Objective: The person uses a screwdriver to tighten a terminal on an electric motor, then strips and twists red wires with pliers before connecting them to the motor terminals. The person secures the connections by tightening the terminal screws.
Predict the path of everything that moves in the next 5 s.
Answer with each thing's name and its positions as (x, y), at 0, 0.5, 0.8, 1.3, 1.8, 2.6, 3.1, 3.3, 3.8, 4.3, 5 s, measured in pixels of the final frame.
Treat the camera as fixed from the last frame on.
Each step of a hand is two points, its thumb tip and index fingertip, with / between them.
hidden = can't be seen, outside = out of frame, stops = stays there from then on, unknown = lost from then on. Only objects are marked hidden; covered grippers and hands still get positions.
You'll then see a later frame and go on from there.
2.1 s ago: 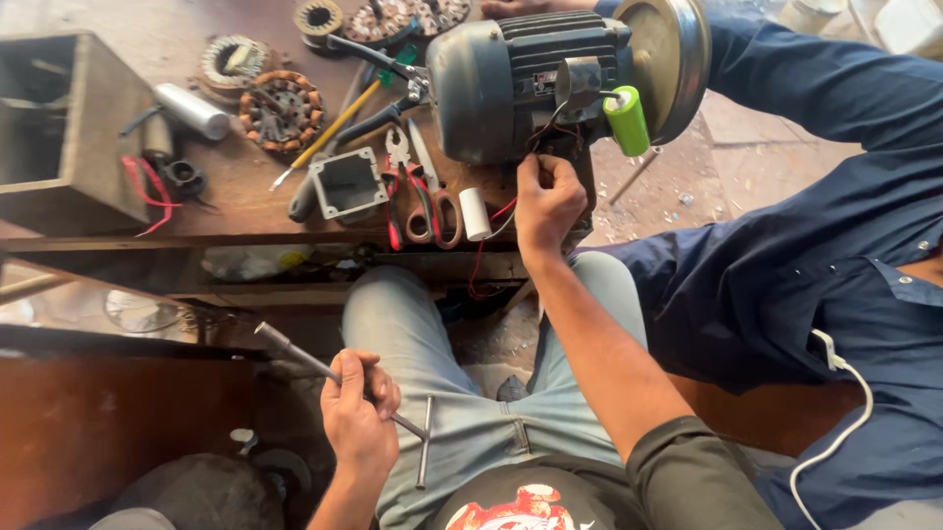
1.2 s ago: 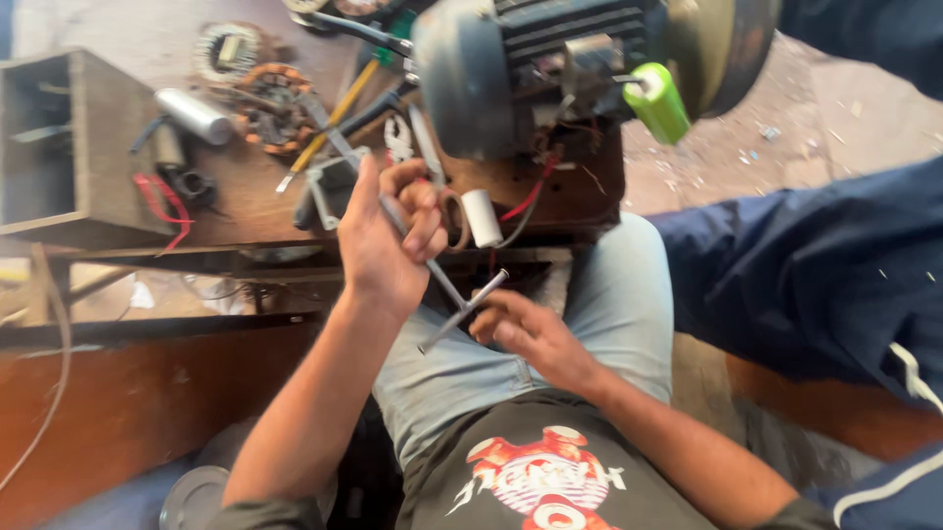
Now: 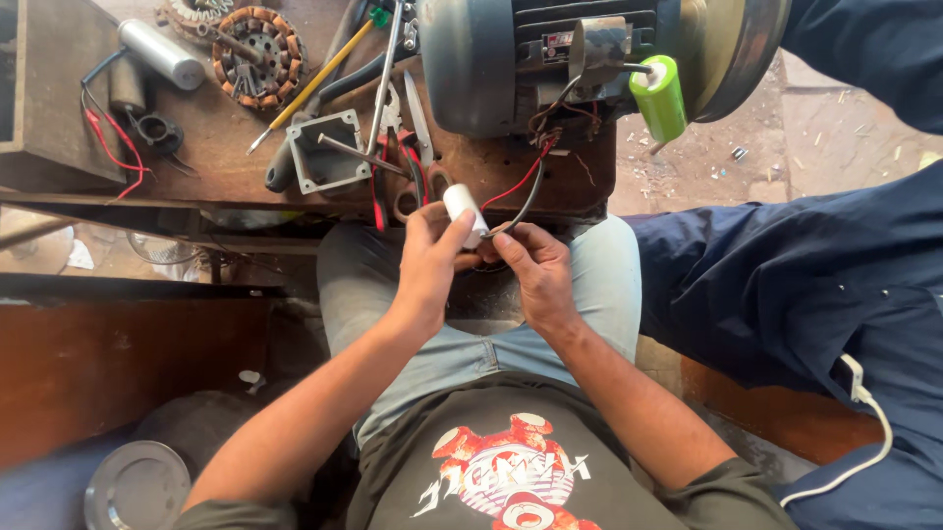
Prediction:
white cylindrical capacitor: (464, 212) (454, 157) (443, 155) (463, 182) stops
long red wire: (508, 191) (508, 191) (508, 191) (520, 217) (518, 191) (526, 221) (576, 315) (554, 314) (542, 306) (502, 354) (478, 315)
left hand: (468, 217)/(446, 200) (462, 170)/(439, 125) (496, 201)/(478, 163) (481, 195)/(487, 175) (513, 205)/(519, 185) (553, 295)/(565, 273) (568, 351)/(561, 338) (528, 322)/(525, 311) (517, 309)/(526, 322) (475, 370)/(474, 358) (440, 330)/(439, 326)
right hand: (503, 240)/(492, 237) (550, 248)/(542, 236) (553, 235)/(553, 224) (517, 211)/(516, 198) (509, 209)/(510, 190) (529, 335)/(518, 330) (591, 356)/(592, 342) (637, 340)/(634, 330) (641, 324)/(635, 320) (638, 304)/(631, 290) (640, 249)/(648, 247)

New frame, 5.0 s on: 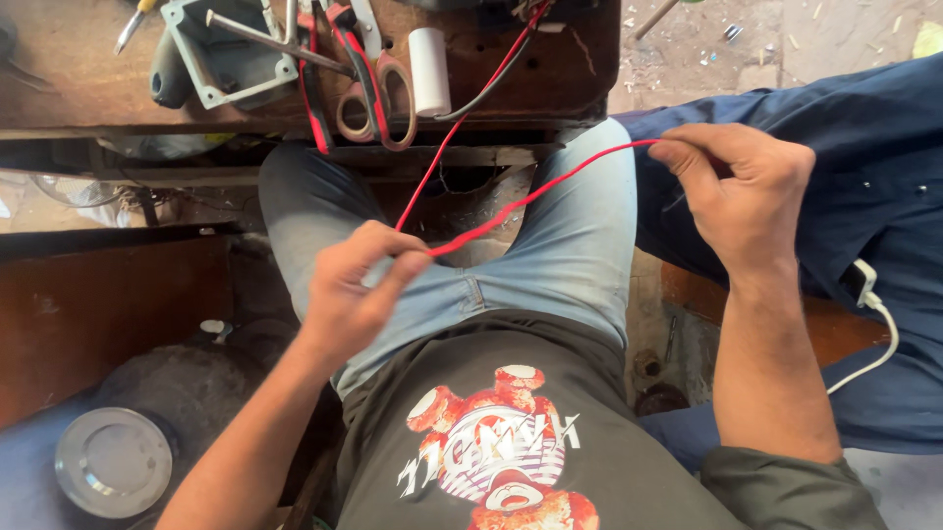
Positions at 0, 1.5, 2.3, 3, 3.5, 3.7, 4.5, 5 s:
metal T-handle socket wrench: (292, 12) (292, 12) (292, 12) outside outside outside outside outside
long red wire: (464, 238) (396, 168) (358, 163) (504, 224) (476, 217) (470, 217) (444, 185) (421, 295)
red-handled combination pliers: (324, 22) (324, 22) (324, 22) (324, 22) (324, 22) (324, 22) outside (490, 195)
left hand: (419, 259)/(418, 254) (333, 226)/(358, 185) (367, 231)/(341, 189) (493, 244)/(496, 235) (466, 235)/(471, 230) (459, 233)/(465, 228) (436, 201)/(440, 199) (405, 190)/(426, 193)
right hand: (660, 142)/(669, 138) (688, 115)/(678, 119) (606, 77)/(591, 77) outside outside outside (343, 87)/outside (508, 279)/(489, 270)

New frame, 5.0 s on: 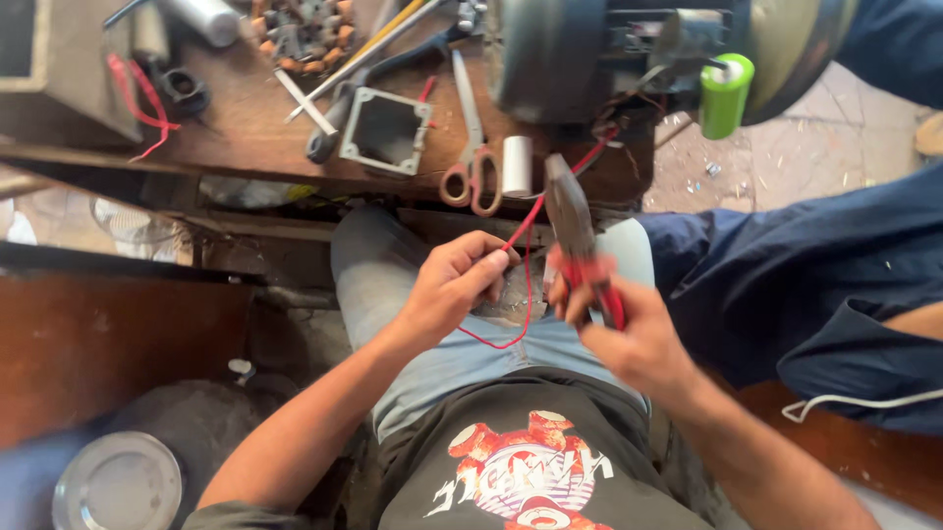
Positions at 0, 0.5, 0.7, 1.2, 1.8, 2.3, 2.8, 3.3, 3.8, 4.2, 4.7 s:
long red wire: (501, 346) (553, 390) (556, 399) (545, 390) (533, 381) (533, 382) (538, 346) (533, 345) (417, 260) (447, 301) (538, 370)
red-handled combination pliers: (581, 265) (573, 318) (570, 307) (562, 298) (564, 296) (564, 299) (569, 320) (555, 330) (579, 321) (566, 294) (574, 259)
short red wire offcut: hidden hidden hidden hidden hidden hidden (607, 266) (521, 145) (450, 46) (411, 86) (411, 86)
left hand: (500, 256)/(514, 261) (525, 260)/(538, 280) (518, 269)/(533, 289) (520, 292)/(533, 280) (529, 278)/(545, 267) (524, 283)/(539, 270) (544, 302)/(543, 309) (523, 290)/(525, 299) outside (390, 109)/(401, 113) (511, 226)/(522, 240)
right hand: (585, 337)/(573, 326) (601, 388)/(559, 309) (599, 377)/(552, 302) (596, 363)/(557, 341) (598, 374)/(541, 316) (598, 377)/(541, 315) (596, 382)/(578, 380) (584, 405)/(545, 367) (599, 406)/(553, 353) (580, 359)/(547, 306) (589, 322)/(571, 265)

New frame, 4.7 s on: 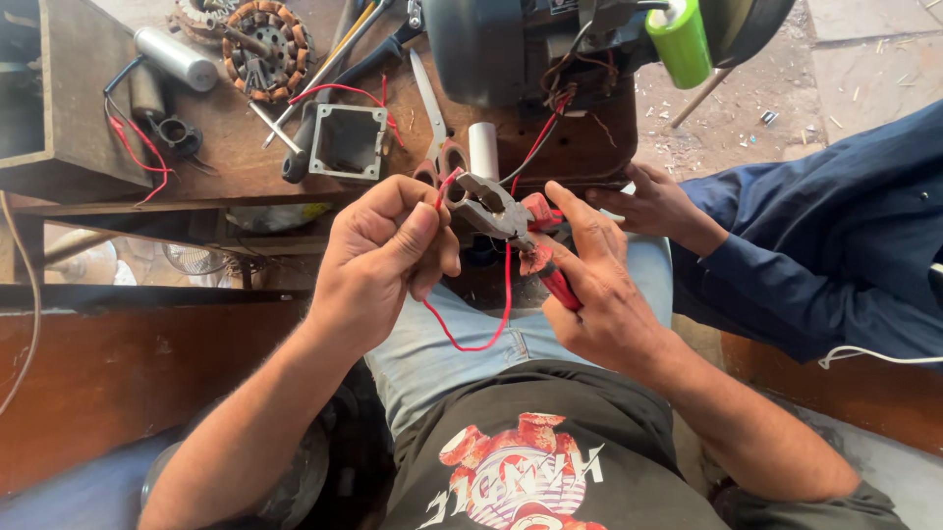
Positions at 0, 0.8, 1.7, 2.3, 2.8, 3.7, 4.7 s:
long red wire: (471, 349) (508, 207) (415, 220) (500, 201) (458, 192) (416, 191) (411, 208)
red-handled combination pliers: (530, 233) (534, 250) (561, 254) (576, 253) (572, 296) (602, 275) (563, 300)
left hand: (423, 207)/(441, 219) (463, 240)/(477, 261) (495, 261)/(512, 244) (509, 267)/(535, 264) (565, 306)/(523, 298) (546, 300)/(526, 272) (490, 300)/(504, 278)
right hand: (558, 297)/(524, 239) (550, 279)/(527, 244) (573, 270)/(555, 226) (576, 270)/(576, 220) (549, 374)/(540, 334) (570, 354)/(567, 342) (558, 314)/(539, 274)

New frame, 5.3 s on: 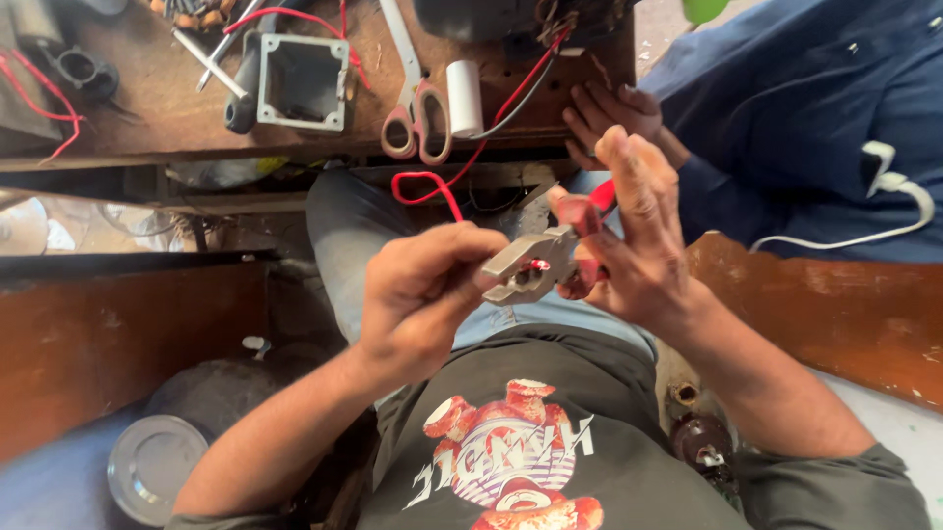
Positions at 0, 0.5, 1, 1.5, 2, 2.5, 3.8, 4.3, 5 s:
long red wire: (420, 175) (449, 198) (419, 214) (449, 252) (443, 202) (424, 202) (433, 180) (432, 148) (575, 225)
red-handled combination pliers: (575, 247) (569, 250) (527, 162) (363, 28) (372, 64) stops
scissors with brownish-pink handles: (414, 79) (414, 79) (414, 79) (414, 79) (399, 50) (427, 82) (551, 216) (558, 214) (809, 342)
left hand: (496, 272)/(511, 256) (488, 262)/(520, 254) (383, 192)/(400, 184) (386, 240)/(401, 231) (382, 152)/(391, 146) (343, 145)/(350, 143) (513, 209)/(528, 201) (531, 212)/(541, 192) (688, 405)/(652, 380)
right hand: (550, 247)/(564, 194) (558, 257)/(568, 221) (534, 229)/(511, 175) (388, 82)/(394, 28) (427, 101)/(430, 55) (422, 113)/(443, 72) (518, 272)/(565, 188) (538, 314)/(549, 202) (822, 378)/(768, 333)

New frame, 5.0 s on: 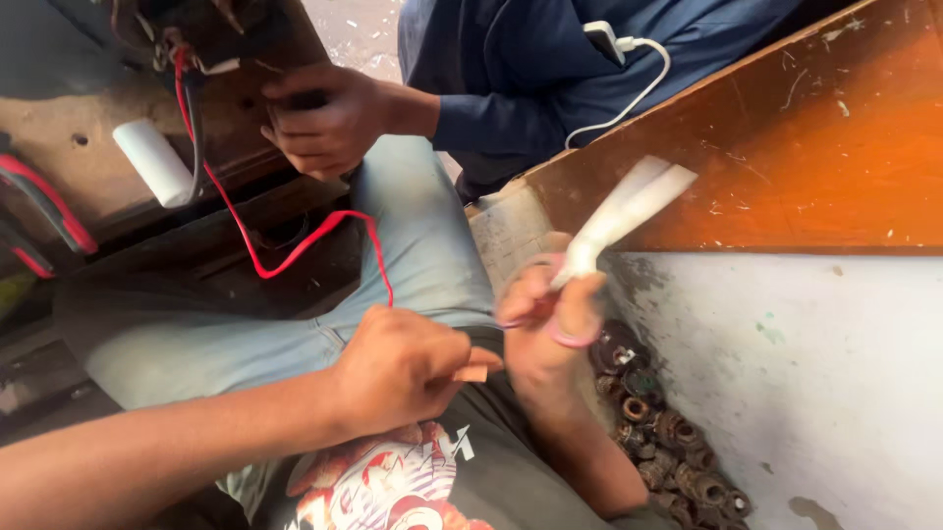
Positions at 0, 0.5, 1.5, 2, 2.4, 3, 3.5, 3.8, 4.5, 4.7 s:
long red wire: (302, 247) (183, 303) (107, 296) (161, 290) (163, 282) (63, 230) (40, 222) (31, 204) (34, 192) (23, 195)
scissors with brownish-pink handles: (581, 259) (521, 233) outside stops
left hand: (492, 372)/(445, 367) (398, 262)/(412, 255) (231, 299)/(157, 243) (262, 266)/(277, 261) (280, 243)/(292, 238) (298, 293)/(313, 274) (285, 317)/(294, 299) (280, 333)/(287, 306) stops
right hand: (599, 288)/(553, 263) (468, 288)/(506, 221) (214, 282)/(205, 274) (288, 226)/(274, 229) (316, 244)/(315, 232) (364, 257)/(326, 241) (343, 294)/(316, 278) (341, 302)/(337, 275) (328, 274)/(346, 269) (343, 278)/(351, 252)

